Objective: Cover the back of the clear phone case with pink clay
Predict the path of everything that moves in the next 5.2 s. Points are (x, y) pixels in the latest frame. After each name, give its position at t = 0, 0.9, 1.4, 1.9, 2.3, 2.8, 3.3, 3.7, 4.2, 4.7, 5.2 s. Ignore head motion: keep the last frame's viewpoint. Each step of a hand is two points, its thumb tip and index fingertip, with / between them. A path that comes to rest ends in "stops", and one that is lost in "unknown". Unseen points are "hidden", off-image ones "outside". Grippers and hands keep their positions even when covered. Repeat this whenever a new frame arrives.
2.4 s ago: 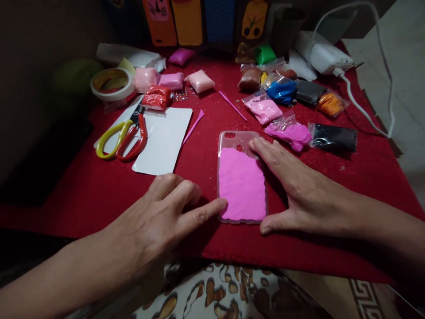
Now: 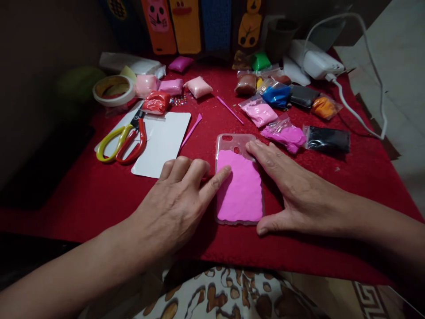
left hand: (204, 189)/(226, 169) (202, 180)/(231, 165) (196, 230)/(228, 206) (194, 233)/(225, 207) (215, 243)/(242, 211) (252, 265)/(257, 208) (263, 256)/(262, 190) (267, 244)/(261, 182) (266, 234)/(260, 172) (266, 226)/(258, 165) (263, 221)/(254, 163)

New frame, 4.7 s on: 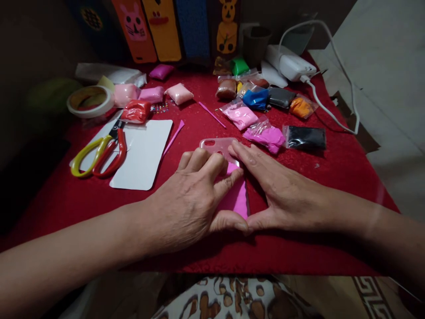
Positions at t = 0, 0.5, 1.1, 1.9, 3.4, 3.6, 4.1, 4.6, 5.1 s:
clear phone case with pink clay: (230, 173) (230, 173) (230, 173) (230, 173) (229, 149) (230, 147) (230, 144) (232, 145) (232, 148)
left hand: (249, 231)/(241, 169) (246, 226)/(237, 167) (185, 139)/(187, 159) (191, 130)/(196, 137) (204, 187)/(232, 158) (206, 189)/(225, 167) (210, 181)/(212, 166) (213, 183)/(216, 169) (212, 189)/(222, 174)
right hand: (241, 231)/(232, 143) (241, 236)/(228, 142) (250, 170)/(256, 115) (254, 132)/(246, 137) (248, 124)/(253, 131) (250, 121)/(252, 126) (232, 167)/(224, 142) (230, 159)/(223, 152) (231, 155)/(226, 154)

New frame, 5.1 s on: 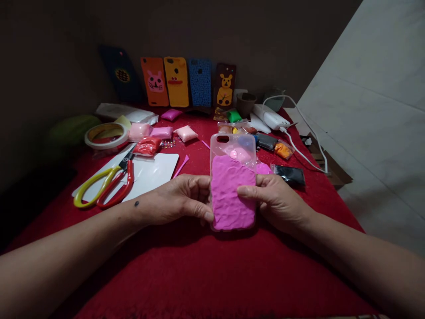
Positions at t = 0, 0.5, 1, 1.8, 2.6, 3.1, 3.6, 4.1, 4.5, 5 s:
clear phone case with pink clay: (233, 183) (234, 186) (236, 189) (241, 192) (243, 190) (237, 202) (230, 206) (230, 206) (230, 208) (225, 198)
left hand: (218, 222)/(226, 208) (220, 227)/(231, 218) (222, 230)/(235, 223) (226, 236)/(231, 229) (229, 234)/(245, 231) (229, 197)/(225, 200) (223, 196)/(208, 208) (229, 206)/(215, 207) (232, 210)/(214, 209) (220, 195)/(214, 199)
right hand: (234, 191)/(230, 189) (234, 192)/(232, 191) (237, 192)/(234, 192) (238, 188)/(240, 196) (233, 182)/(232, 183) (231, 176)/(232, 192) (229, 192)/(234, 196) (225, 196)/(228, 199) (223, 187)/(228, 203) (234, 199)/(227, 196)

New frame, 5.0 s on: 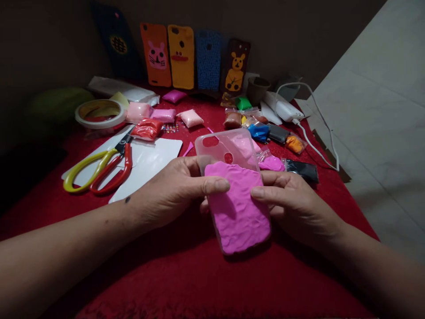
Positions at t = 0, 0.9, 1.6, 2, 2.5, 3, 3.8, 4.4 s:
clear phone case with pink clay: (235, 191) (248, 185) (244, 173) (245, 173) (246, 176) (249, 178) (251, 178) (255, 177)
left hand: (234, 187)/(225, 191) (240, 230)/(240, 214) (231, 169)/(223, 186) (232, 168)/(222, 187) (231, 170)/(217, 192) (233, 174)/(222, 194) (232, 177)/(226, 194) (232, 178)/(225, 198)
right hand: (249, 192)/(240, 189) (253, 172)/(261, 180) (249, 192)/(249, 178) (250, 185)/(247, 175) (252, 179)/(249, 179) (256, 172)/(256, 183) (250, 191)/(245, 172) (251, 179)/(249, 169)

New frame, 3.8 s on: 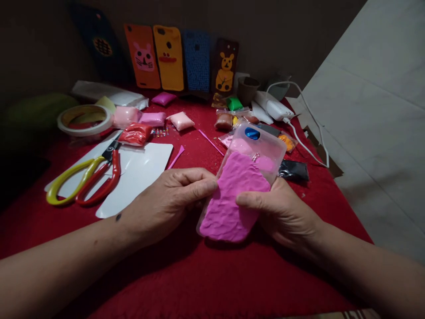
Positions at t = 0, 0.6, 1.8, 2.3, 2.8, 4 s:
clear phone case with pink clay: (239, 183) (243, 181) (246, 181) (247, 179) (242, 173) (236, 172)
left hand: (221, 182)/(216, 200) (221, 183)/(215, 204) (227, 183)/(220, 205) (224, 180)/(220, 201) (221, 173)/(217, 195) (218, 172)/(211, 194)
right hand: (236, 198)/(233, 177) (238, 185)/(237, 174) (243, 175)/(244, 169) (261, 162)/(252, 170) (258, 161)/(259, 173) (248, 175)/(243, 172)

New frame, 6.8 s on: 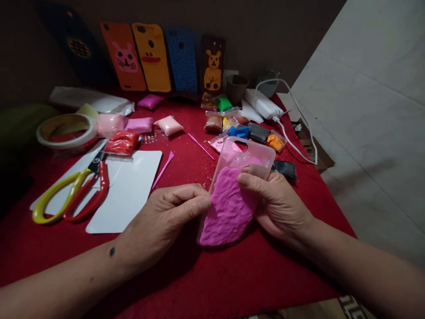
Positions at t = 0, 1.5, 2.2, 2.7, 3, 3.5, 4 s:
clear phone case with pink clay: (234, 192) (224, 187) (221, 184) (226, 187) (225, 185) (219, 181) (217, 178)
left hand: (213, 199)/(210, 217) (208, 187)/(201, 207) (206, 185)/(200, 203) (209, 190)/(205, 211) (207, 187)/(202, 206) (202, 179)/(197, 195) (201, 179)/(192, 196)
right hand: (236, 176)/(242, 176) (240, 168)/(245, 179) (236, 176)/(244, 181) (239, 168)/(246, 180) (257, 154)/(249, 170) (246, 168)/(249, 171) (244, 175)/(238, 173)

